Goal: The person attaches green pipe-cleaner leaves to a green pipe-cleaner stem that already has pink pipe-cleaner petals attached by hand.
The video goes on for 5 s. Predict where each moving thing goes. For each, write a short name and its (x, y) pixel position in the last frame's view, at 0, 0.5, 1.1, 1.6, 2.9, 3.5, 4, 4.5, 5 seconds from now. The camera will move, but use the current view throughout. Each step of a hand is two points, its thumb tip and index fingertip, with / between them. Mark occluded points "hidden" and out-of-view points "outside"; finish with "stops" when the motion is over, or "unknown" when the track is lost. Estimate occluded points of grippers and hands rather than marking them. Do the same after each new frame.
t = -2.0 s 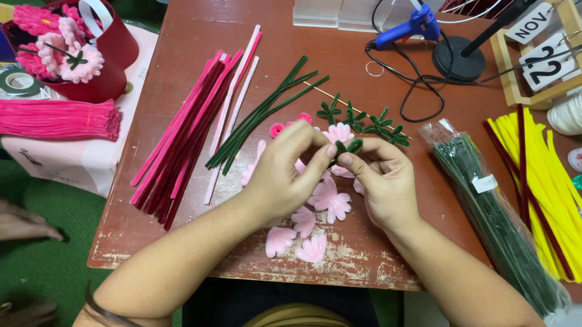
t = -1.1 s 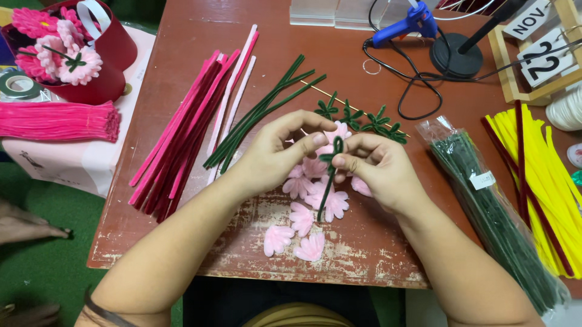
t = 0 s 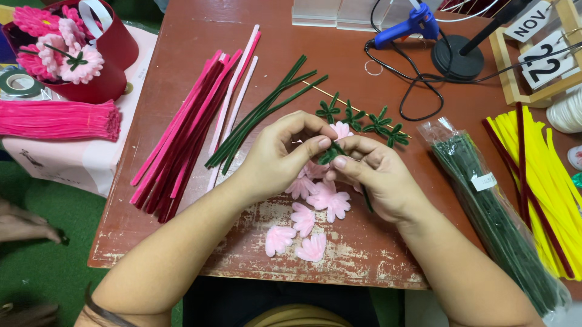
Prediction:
green pipe cleaner with leaf loops: (333, 153) (334, 160) (334, 164) (333, 158) (339, 159) (339, 174) (342, 151) (342, 148) (339, 138)
left hand: (328, 135)/(332, 130) (328, 143)/(333, 141) (326, 148)/(335, 149) (325, 146)/(336, 135) (333, 157)/(342, 141) (323, 168)/(334, 167) (332, 152)/(332, 152) (329, 146)/(330, 150) (336, 146)/(334, 135)
right hand: (339, 160)/(333, 149) (344, 153)/(322, 149) (341, 156)/(326, 155) (338, 157)/(336, 151) (348, 156)/(372, 145) (345, 169)/(366, 156) (340, 153)/(372, 166) (351, 142)/(381, 143) (351, 136)/(356, 132)

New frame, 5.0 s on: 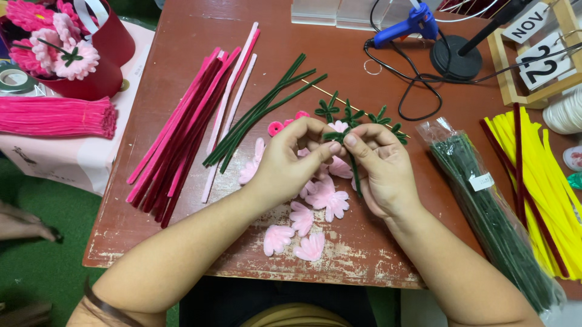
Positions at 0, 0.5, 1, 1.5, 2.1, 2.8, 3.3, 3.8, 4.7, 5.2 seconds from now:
left hand: (336, 145)/(334, 134) (321, 136)/(325, 131) (326, 135)/(329, 137) (327, 138)/(330, 131) (327, 143)/(327, 139) (327, 151)/(329, 150) (329, 150)/(330, 150) (331, 148)/(332, 147) (332, 142)/(331, 139) (341, 149)/(332, 133)
right hand: (351, 135)/(356, 131) (338, 147)/(338, 130) (344, 142)/(344, 132) (336, 145)/(339, 136) (343, 141)/(346, 136) (349, 137)/(358, 134) (348, 134)/(356, 132) (347, 138)/(351, 134) (341, 138)/(340, 132) (343, 137)/(340, 135)

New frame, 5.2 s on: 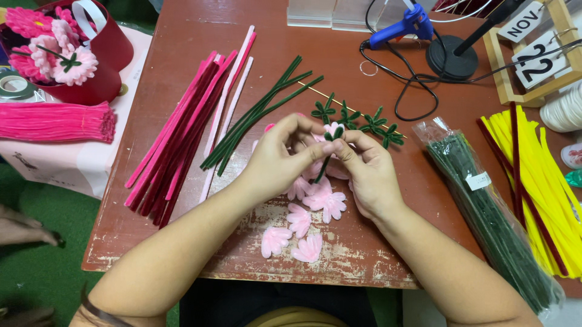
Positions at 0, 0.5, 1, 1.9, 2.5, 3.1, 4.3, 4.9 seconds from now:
green pipe cleaner with leaf loops: (333, 139) (332, 147) (326, 161) (324, 145) (321, 143) (327, 147) (327, 150) (335, 163)
left hand: (336, 150)/(327, 134) (321, 146)/(320, 151) (328, 141)/(328, 138) (319, 126)/(320, 125) (322, 128)/(321, 123) (317, 134)/(324, 130) (317, 137)/(323, 130) (321, 151)/(330, 148)
right hand: (338, 138)/(336, 136) (338, 138)/(337, 136) (326, 146)/(325, 148) (339, 145)/(324, 141) (331, 149)/(321, 139) (336, 145)/(327, 138) (334, 147)/(333, 140) (339, 156)/(346, 146)

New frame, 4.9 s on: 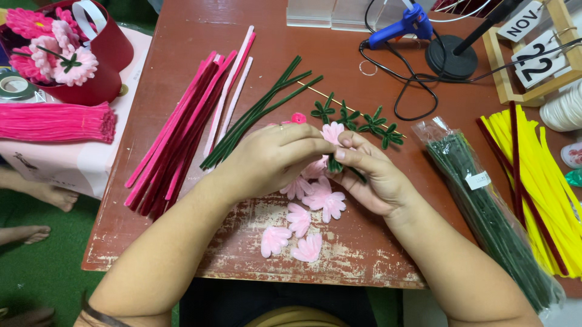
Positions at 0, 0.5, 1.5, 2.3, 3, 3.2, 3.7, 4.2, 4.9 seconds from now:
green pipe cleaner with leaf loops: (335, 163) (329, 167) (338, 176) (338, 148) (328, 144) (326, 150) (329, 149) (325, 141) (324, 135)
left hand: (320, 151)/(330, 147) (320, 162)/(322, 167) (319, 169)/(330, 165) (326, 146)/(327, 144) (323, 135)/(324, 127) (323, 139)/(326, 134) (319, 145)/(319, 148) (316, 133)/(317, 133) (327, 144)/(324, 140)
right hand: (339, 155)/(346, 146) (333, 165)/(360, 154) (342, 170)/(357, 158) (344, 145)/(374, 144) (335, 145)/(347, 127) (326, 152)/(336, 135) (338, 144)/(356, 138) (323, 151)/(330, 128) (337, 143)/(339, 136)

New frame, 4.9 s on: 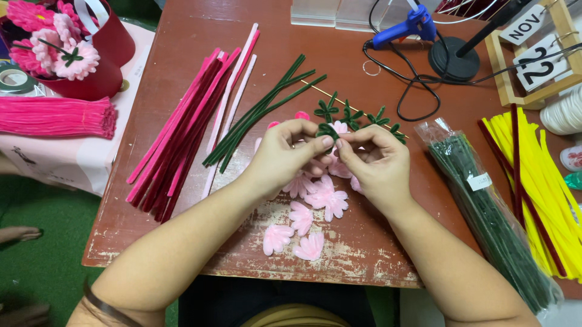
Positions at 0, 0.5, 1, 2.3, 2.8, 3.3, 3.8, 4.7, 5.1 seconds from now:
green pipe cleaner with leaf loops: (328, 134) (326, 138) (331, 141) (332, 151) (333, 144) (332, 148) (325, 139) (326, 145) (323, 147)
right hand: (341, 142)/(343, 135) (335, 144)/(336, 130) (339, 143)/(342, 138) (341, 153)/(331, 152) (338, 145)/(340, 142) (341, 151)/(338, 150) (335, 147)/(336, 139) (332, 153)/(333, 147) (325, 159)/(332, 145)

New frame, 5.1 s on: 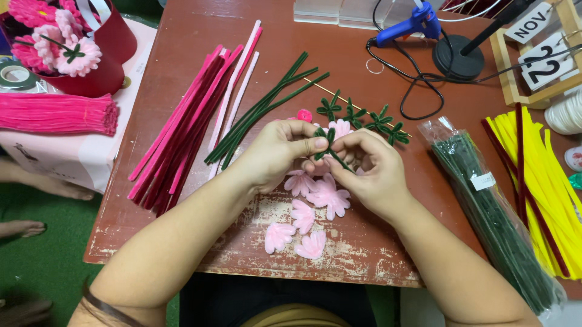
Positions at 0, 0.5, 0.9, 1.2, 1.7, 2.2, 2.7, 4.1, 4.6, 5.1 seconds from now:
green pipe cleaner with leaf loops: (326, 145) (326, 146) (323, 140) (323, 143) (327, 143) (335, 140) (333, 146) (338, 138) (340, 135) (333, 147)
left hand: (326, 142)/(326, 141) (329, 149)/(329, 145) (322, 143)/(322, 143) (323, 143)/(323, 142) (324, 144)/(322, 121) (325, 136)/(324, 139) (329, 134)/(327, 128) (327, 138)/(323, 145) (333, 143)/(332, 151) (323, 134)/(320, 141)
right hand: (328, 158)/(335, 144) (337, 154)/(336, 156) (330, 149)/(336, 138) (324, 150)/(330, 144) (323, 155)/(328, 140) (335, 143)/(337, 139) (333, 146)/(335, 144) (339, 139)/(341, 139) (347, 135)/(351, 137) (332, 149)/(335, 143)

